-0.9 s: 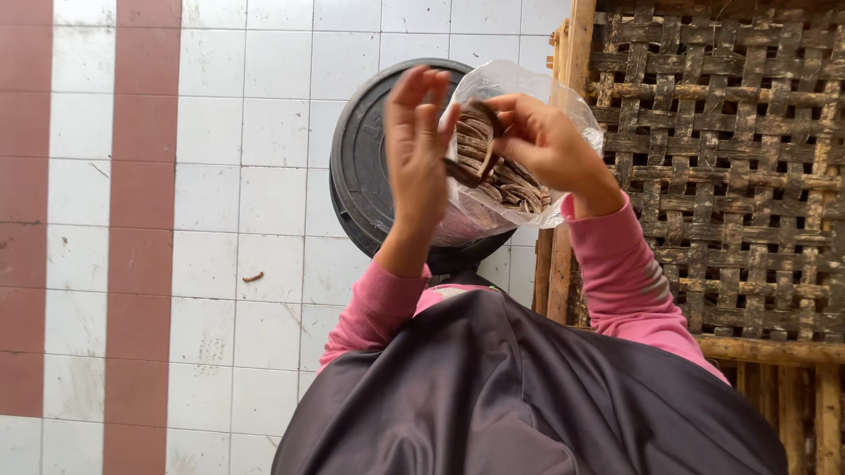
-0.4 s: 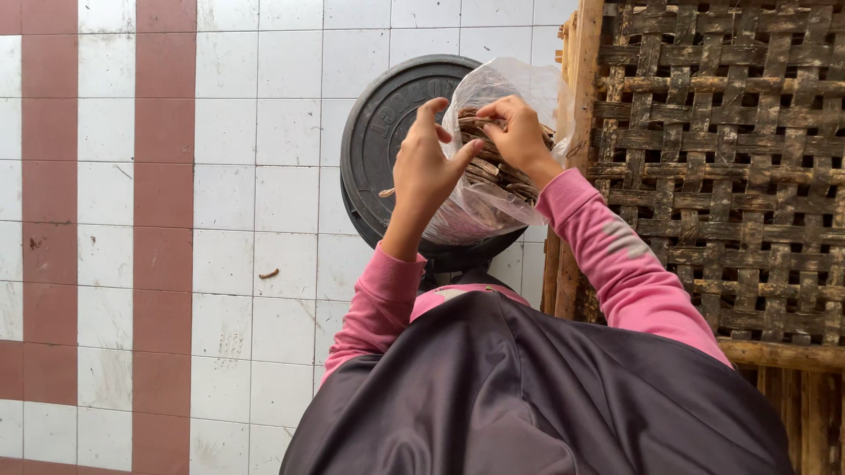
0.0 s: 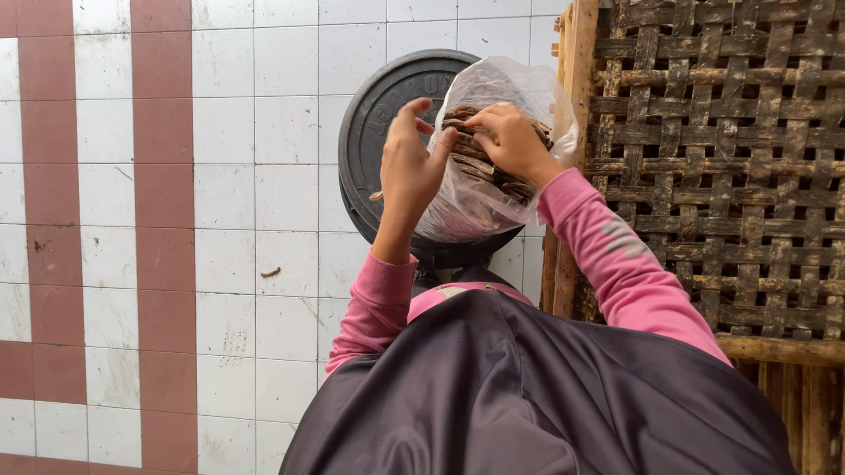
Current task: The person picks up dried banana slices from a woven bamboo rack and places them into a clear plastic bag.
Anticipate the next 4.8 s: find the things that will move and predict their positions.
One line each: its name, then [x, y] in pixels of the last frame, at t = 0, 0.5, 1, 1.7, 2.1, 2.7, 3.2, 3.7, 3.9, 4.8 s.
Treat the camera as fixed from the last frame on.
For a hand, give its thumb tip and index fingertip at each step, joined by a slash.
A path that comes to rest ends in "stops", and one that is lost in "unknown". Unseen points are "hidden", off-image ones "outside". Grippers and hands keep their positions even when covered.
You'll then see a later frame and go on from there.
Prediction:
long dried banana slice: [384, 193] [464, 134] [526, 117] [484, 134] hidden hidden hidden hidden hidden hidden
left hand: [445, 130]/[422, 99] [464, 138]/[425, 66] [464, 126]/[434, 87] [455, 144]/[449, 114] [451, 143]/[446, 113] [415, 129]/[417, 93] [435, 122]/[440, 89] [450, 94]/[429, 53] [544, 133]/[534, 95] [795, 148]/[823, 126]
right hand: [479, 136]/[472, 123] [492, 145]/[497, 105] [515, 95]/[502, 84] [481, 115]/[478, 112] [491, 113]/[484, 102] [509, 97]/[501, 87] [485, 97]/[488, 92] [495, 100]/[496, 80] [646, 121]/[608, 97] outside

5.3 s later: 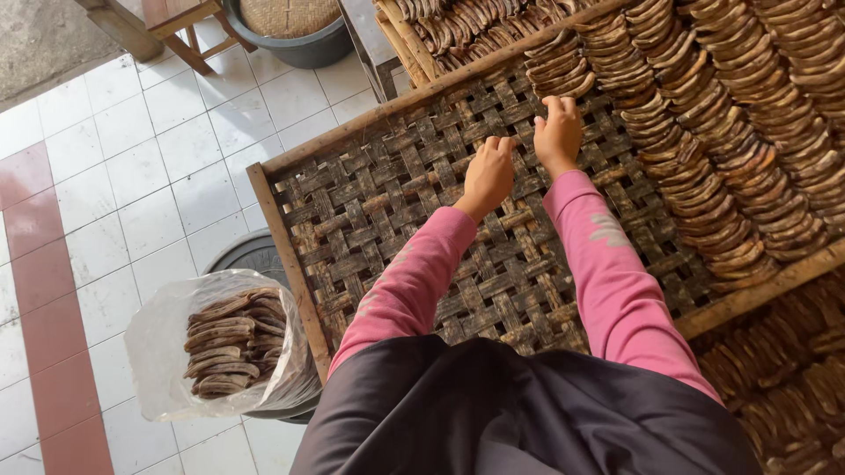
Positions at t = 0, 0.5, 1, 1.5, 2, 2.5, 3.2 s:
left hand: [508, 159]/[511, 140] [509, 160]/[496, 134] [505, 162]/[494, 135] [506, 162]/[495, 135] [508, 161]/[497, 136] [504, 163]/[492, 139] [500, 164]/[491, 145]
right hand: [537, 118]/[545, 104] [535, 110]/[544, 95] [534, 112]/[541, 98] [536, 112]/[543, 101] [542, 109]/[544, 107] [524, 90]/[526, 72] [524, 70]/[527, 51]

